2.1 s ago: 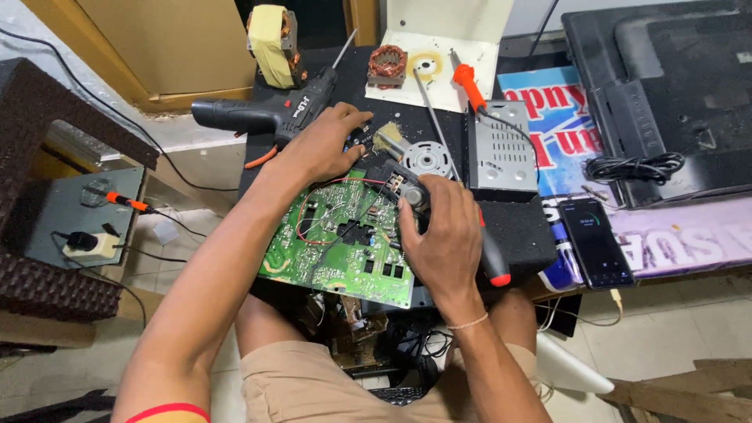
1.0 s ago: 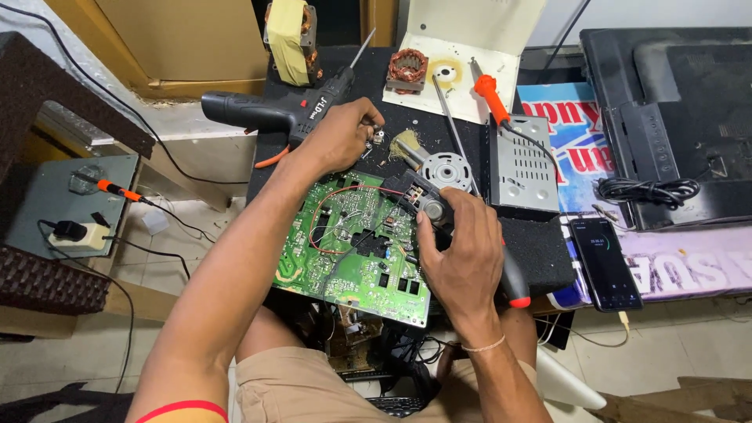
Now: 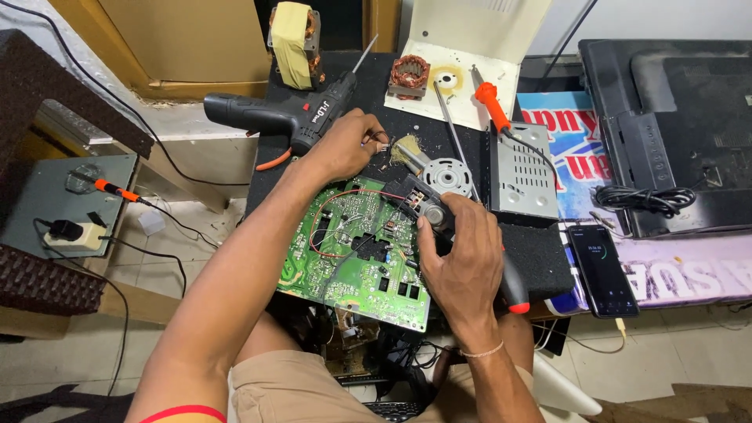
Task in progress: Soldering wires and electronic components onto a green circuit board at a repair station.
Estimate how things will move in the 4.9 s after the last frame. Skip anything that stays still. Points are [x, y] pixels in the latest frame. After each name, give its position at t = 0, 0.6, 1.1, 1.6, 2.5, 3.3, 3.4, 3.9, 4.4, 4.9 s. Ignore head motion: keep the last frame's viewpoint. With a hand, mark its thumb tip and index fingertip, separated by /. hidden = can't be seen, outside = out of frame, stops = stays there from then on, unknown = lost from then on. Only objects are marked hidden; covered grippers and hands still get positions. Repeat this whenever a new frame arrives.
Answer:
left hand: [379, 146]/[383, 142] [381, 143]/[382, 142] [381, 134]/[388, 132] [372, 152]/[380, 125] [361, 132]/[373, 118] [364, 154]/[362, 160] [364, 152]/[362, 156] [377, 152]/[376, 150] [375, 155]/[375, 154] [377, 143]/[378, 144]

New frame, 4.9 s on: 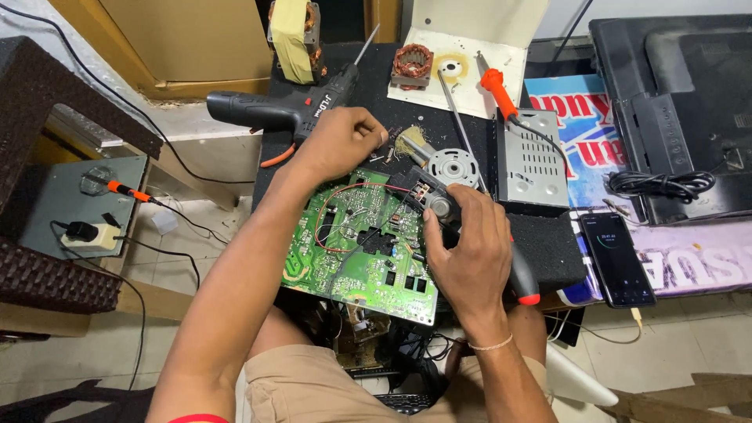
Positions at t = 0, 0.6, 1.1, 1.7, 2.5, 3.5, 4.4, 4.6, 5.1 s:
left hand: [380, 135]/[381, 136] [371, 124]/[383, 115] [380, 131]/[383, 116] [387, 129]/[377, 142] [386, 138]/[382, 141] [381, 148]/[388, 147] [383, 151]/[389, 139] [385, 149]/[388, 144] [388, 148]/[390, 142]
right hand: [431, 210]/[450, 191] [431, 210]/[449, 191] [431, 209]/[449, 190] [430, 210]/[446, 192] [429, 209]/[445, 191] [433, 209]/[450, 190] [451, 238]/[453, 228] [483, 328]/[480, 320] [392, 397]/[399, 386]

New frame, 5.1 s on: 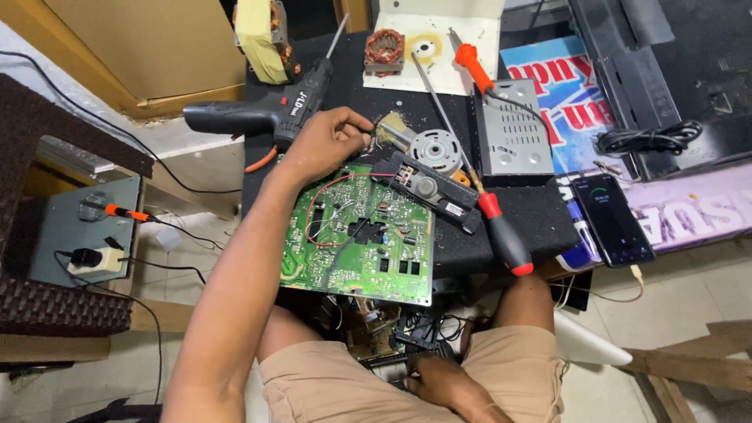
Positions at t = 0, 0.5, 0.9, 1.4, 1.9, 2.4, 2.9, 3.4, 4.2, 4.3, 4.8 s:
left hand: [367, 139]/[369, 133] [371, 139]/[373, 134] [371, 140]/[373, 135] [370, 140]/[371, 137] [377, 143]/[375, 138] [369, 138]/[371, 134] [364, 133]/[371, 129] [356, 125]/[365, 117] [358, 136]/[368, 133] stops
right hand: [405, 383]/[411, 371] [401, 376]/[408, 370] [401, 374]/[406, 370] [390, 382]/[407, 382] [380, 379]/[402, 379] [385, 377]/[405, 381] stops

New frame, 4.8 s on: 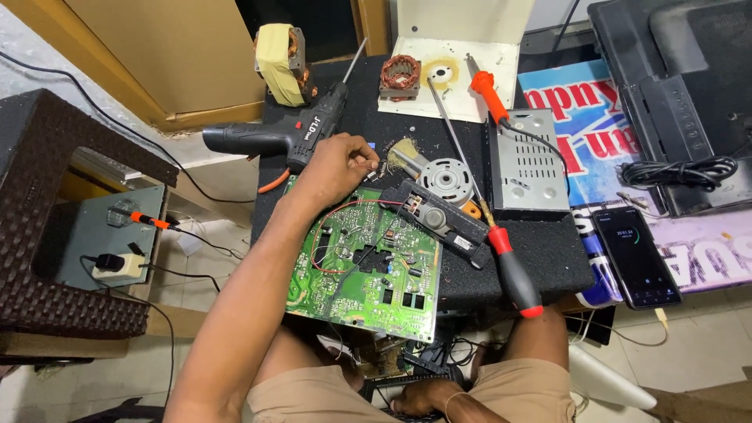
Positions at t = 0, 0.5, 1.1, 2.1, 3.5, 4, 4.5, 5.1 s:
short red and black wire: [380, 162] [379, 165] hidden [440, 367] [425, 389] [445, 377] [451, 373] [454, 375]
left hand: [371, 164]/[376, 167] [375, 171]/[376, 166] [346, 130]/[354, 124] [429, 352]/[433, 342] [413, 389]/[413, 378] [423, 397]/[431, 383] [424, 392]/[415, 385] [420, 390]/[424, 388]
right hand: [389, 405]/[405, 408] [389, 406]/[406, 407] [392, 411]/[410, 402] outside/[432, 406] [427, 411]/[428, 404] [468, 369]/[471, 370] [428, 381]/[427, 376] [443, 371]/[442, 372]

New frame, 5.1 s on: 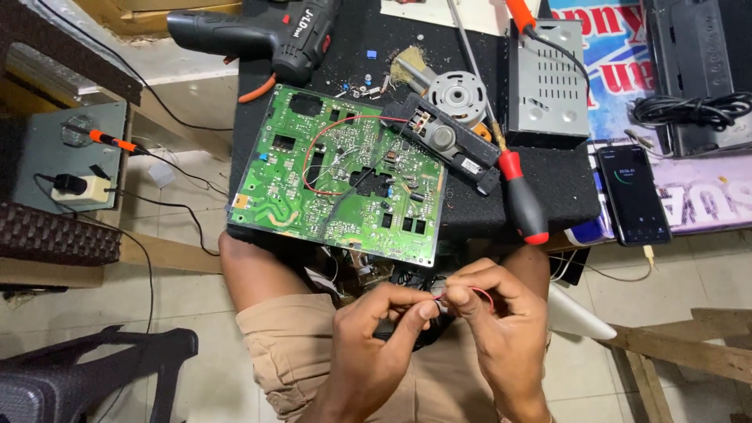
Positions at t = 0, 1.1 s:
short red and black wire: [463, 291] [454, 305]
right hand: [452, 287]/[450, 289] [435, 303]/[442, 306]

